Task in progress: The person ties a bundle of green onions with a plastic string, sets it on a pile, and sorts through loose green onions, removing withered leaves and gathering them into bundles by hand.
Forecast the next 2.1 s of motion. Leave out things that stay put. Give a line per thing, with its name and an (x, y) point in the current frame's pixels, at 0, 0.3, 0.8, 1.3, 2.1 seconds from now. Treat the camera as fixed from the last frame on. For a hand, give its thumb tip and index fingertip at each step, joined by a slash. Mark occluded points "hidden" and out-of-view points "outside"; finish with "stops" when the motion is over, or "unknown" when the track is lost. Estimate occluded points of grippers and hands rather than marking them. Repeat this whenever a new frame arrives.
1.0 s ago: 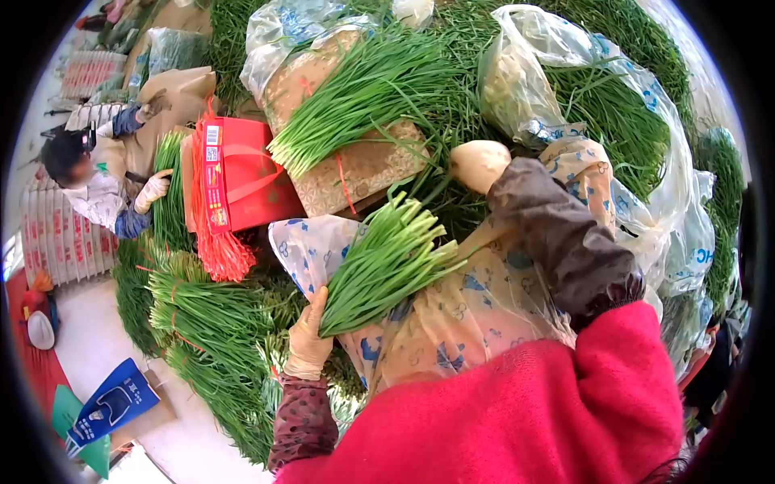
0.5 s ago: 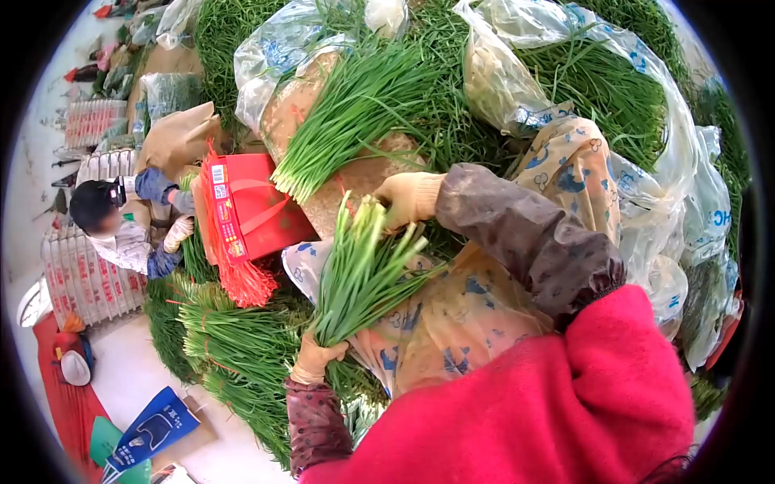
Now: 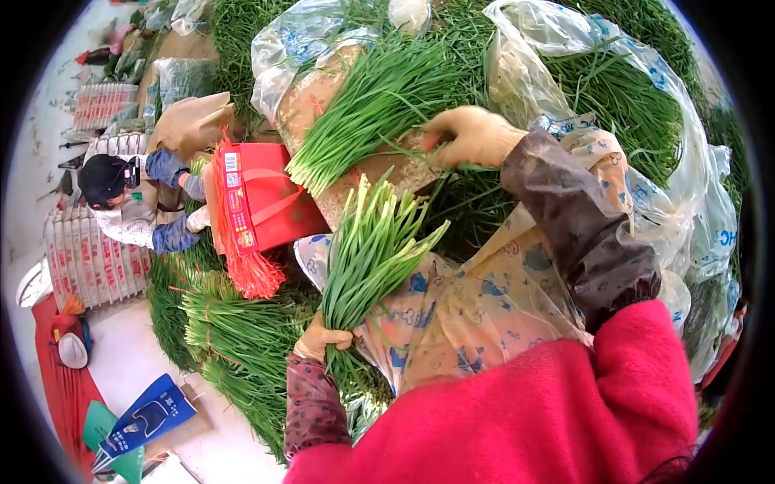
bunch of green onions: (369, 258) (358, 258) (346, 257) (362, 251) (396, 254)
left hand: (348, 337)/(355, 315) (343, 337)/(355, 326) (339, 333)/(356, 315) (337, 332)/(357, 312) (380, 343)/(377, 310)
right hand: (440, 160)/(429, 147) (386, 186)/(383, 171) (375, 236)/(372, 193) (448, 149)/(454, 146) (419, 158)/(381, 168)

